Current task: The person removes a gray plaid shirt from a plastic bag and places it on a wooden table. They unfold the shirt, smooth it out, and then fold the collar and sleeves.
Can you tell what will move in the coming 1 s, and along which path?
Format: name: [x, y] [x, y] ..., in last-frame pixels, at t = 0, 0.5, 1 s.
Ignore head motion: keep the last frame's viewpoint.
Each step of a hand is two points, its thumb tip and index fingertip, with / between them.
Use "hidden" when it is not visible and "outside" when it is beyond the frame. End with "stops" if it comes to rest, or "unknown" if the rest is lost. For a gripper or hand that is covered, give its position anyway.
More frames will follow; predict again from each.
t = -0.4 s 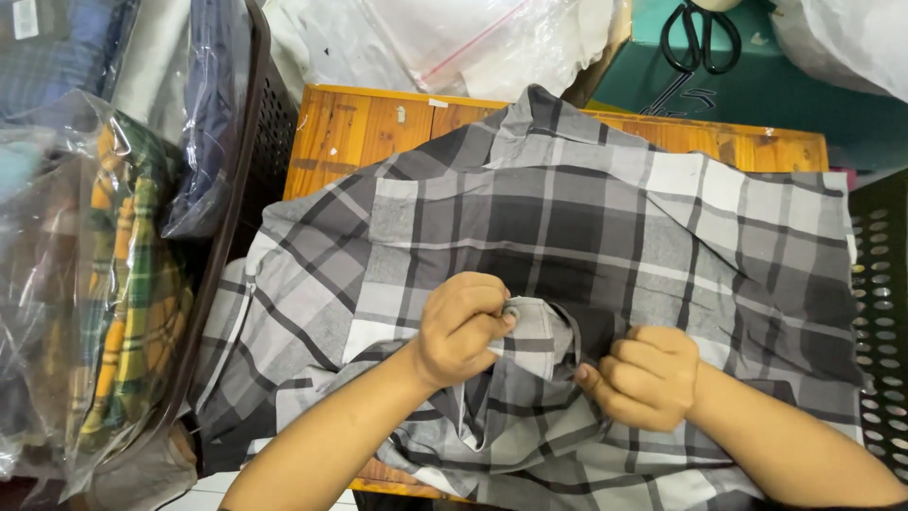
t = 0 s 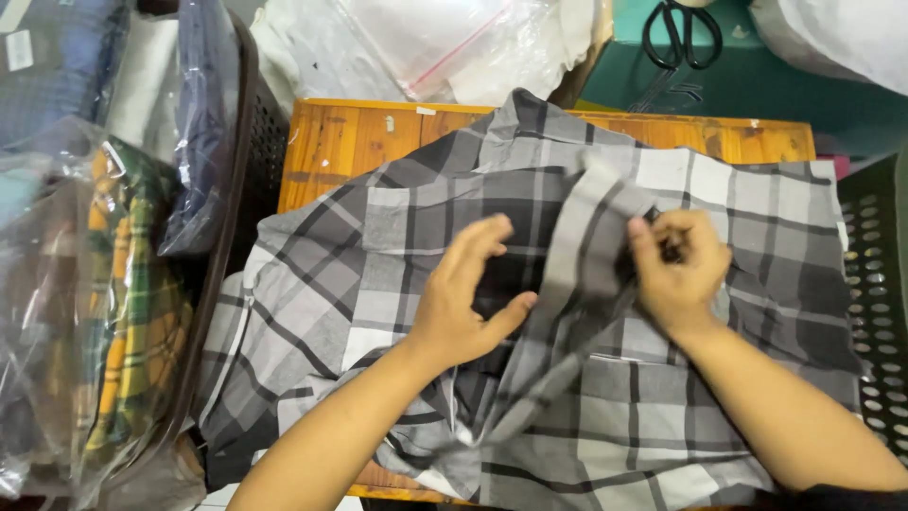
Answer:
gray plaid shirt: [546, 309] [533, 319] [534, 360]
left hand: [537, 298]/[501, 227] [497, 345]/[521, 295] [316, 269]/[333, 238]
right hand: [642, 219]/[659, 231] [715, 169]/[726, 191] [656, 311]/[641, 295]

